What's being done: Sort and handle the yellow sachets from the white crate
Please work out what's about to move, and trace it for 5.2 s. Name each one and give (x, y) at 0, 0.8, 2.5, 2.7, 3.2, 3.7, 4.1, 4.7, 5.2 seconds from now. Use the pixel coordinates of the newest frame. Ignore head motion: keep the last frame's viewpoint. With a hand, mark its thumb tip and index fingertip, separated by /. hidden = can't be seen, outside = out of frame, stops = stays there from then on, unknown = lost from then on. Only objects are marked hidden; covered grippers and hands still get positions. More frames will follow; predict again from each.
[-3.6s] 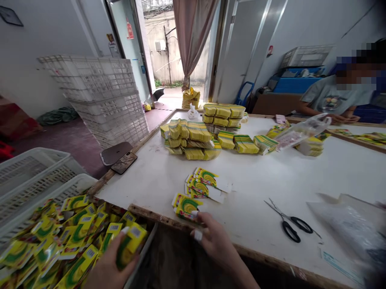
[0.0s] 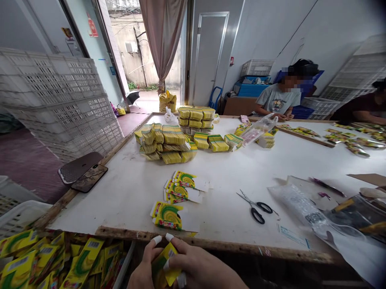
yellow printed packet box: (166, 265) (166, 256) (89, 261) (74, 273) stops
yellow printed packet box: (168, 215) (168, 215) (169, 213) (167, 213) (150, 234) (152, 242) (158, 239) (162, 236) (165, 234)
right hand: (176, 281)/(163, 272) (173, 276)/(159, 248) (183, 228)/(177, 214) (185, 226)/(176, 212) (166, 252)/(166, 225) (157, 272)/(158, 241) (170, 263)/(166, 235) (173, 259)/(167, 235) (177, 246)/(169, 239)

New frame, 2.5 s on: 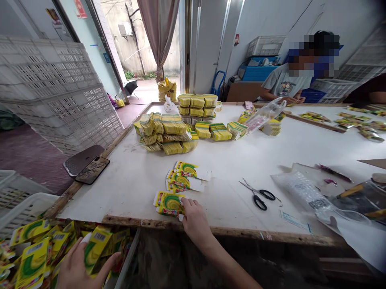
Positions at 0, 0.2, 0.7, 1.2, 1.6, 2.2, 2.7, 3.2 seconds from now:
yellow printed packet box: (95, 247) (69, 261) stops
yellow printed packet box: (171, 202) (169, 202) (152, 222) (155, 230) (161, 227) (164, 224) (167, 222) (168, 224)
left hand: (118, 249)/(95, 237) (132, 251)/(121, 238) (138, 234)/(152, 214) unknown
right hand: (185, 215)/(179, 203) (187, 214)/(178, 201) (169, 238)/(168, 214) (161, 256)/(161, 229) (173, 248)/(168, 223) (176, 244)/(170, 222) (179, 233)/(172, 226) (187, 231)/(182, 238)

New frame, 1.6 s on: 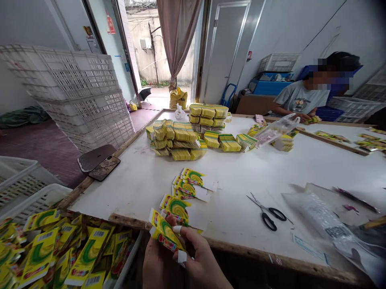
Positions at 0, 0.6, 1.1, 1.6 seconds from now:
left hand: (162, 227)/(167, 218) (162, 226)/(171, 216) (164, 226)/(165, 219) (151, 223)/(150, 215)
right hand: (176, 256)/(173, 229) (179, 252)/(174, 229) (183, 241)/(176, 233) (192, 241)/(186, 248)

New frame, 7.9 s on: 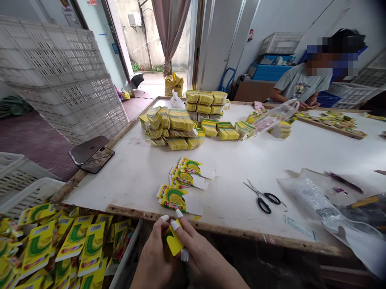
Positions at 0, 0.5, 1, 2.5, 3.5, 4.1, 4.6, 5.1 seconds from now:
yellow printed packet box: (173, 243) (168, 244) (77, 246) stops
yellow printed packet box: (173, 198) (173, 198) (172, 196) (167, 225) (179, 240) (172, 245) (138, 234) (169, 238)
left hand: (174, 248)/(166, 220) (170, 247)/(165, 219) (121, 238)/(110, 227) (159, 226)/(155, 217) (177, 246)/(172, 220) (174, 250)/(167, 220) (141, 237)/(127, 222) (172, 245)/(164, 214)
right hand: (181, 250)/(169, 221) (181, 254)/(166, 238) (191, 212)/(180, 198) (185, 225)/(182, 228) (175, 245)/(168, 225) (184, 263)/(168, 257) (165, 228)/(165, 203) (180, 249)/(170, 247)

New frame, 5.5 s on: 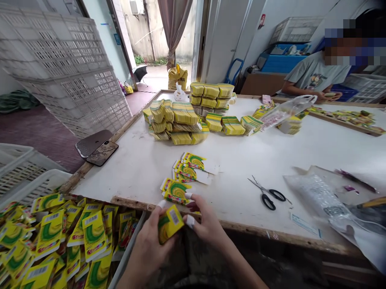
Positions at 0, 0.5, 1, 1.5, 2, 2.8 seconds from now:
yellow printed packet box: (170, 223) (85, 245) stops
yellow printed packet box: (176, 190) (175, 189) (156, 220) (175, 207) (184, 222) (181, 227)
right hand: (185, 217)/(184, 197) (190, 204)/(185, 189) (164, 255)/(168, 226) (191, 215)/(189, 218) (195, 220)/(200, 192) (187, 232)/(176, 213)

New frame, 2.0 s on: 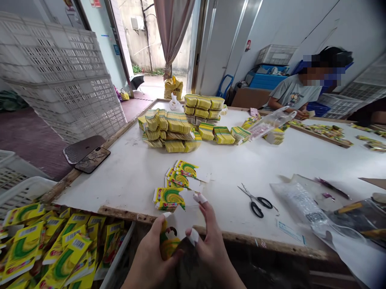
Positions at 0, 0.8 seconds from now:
right hand: (185, 229)/(191, 200) (178, 242)/(167, 222)

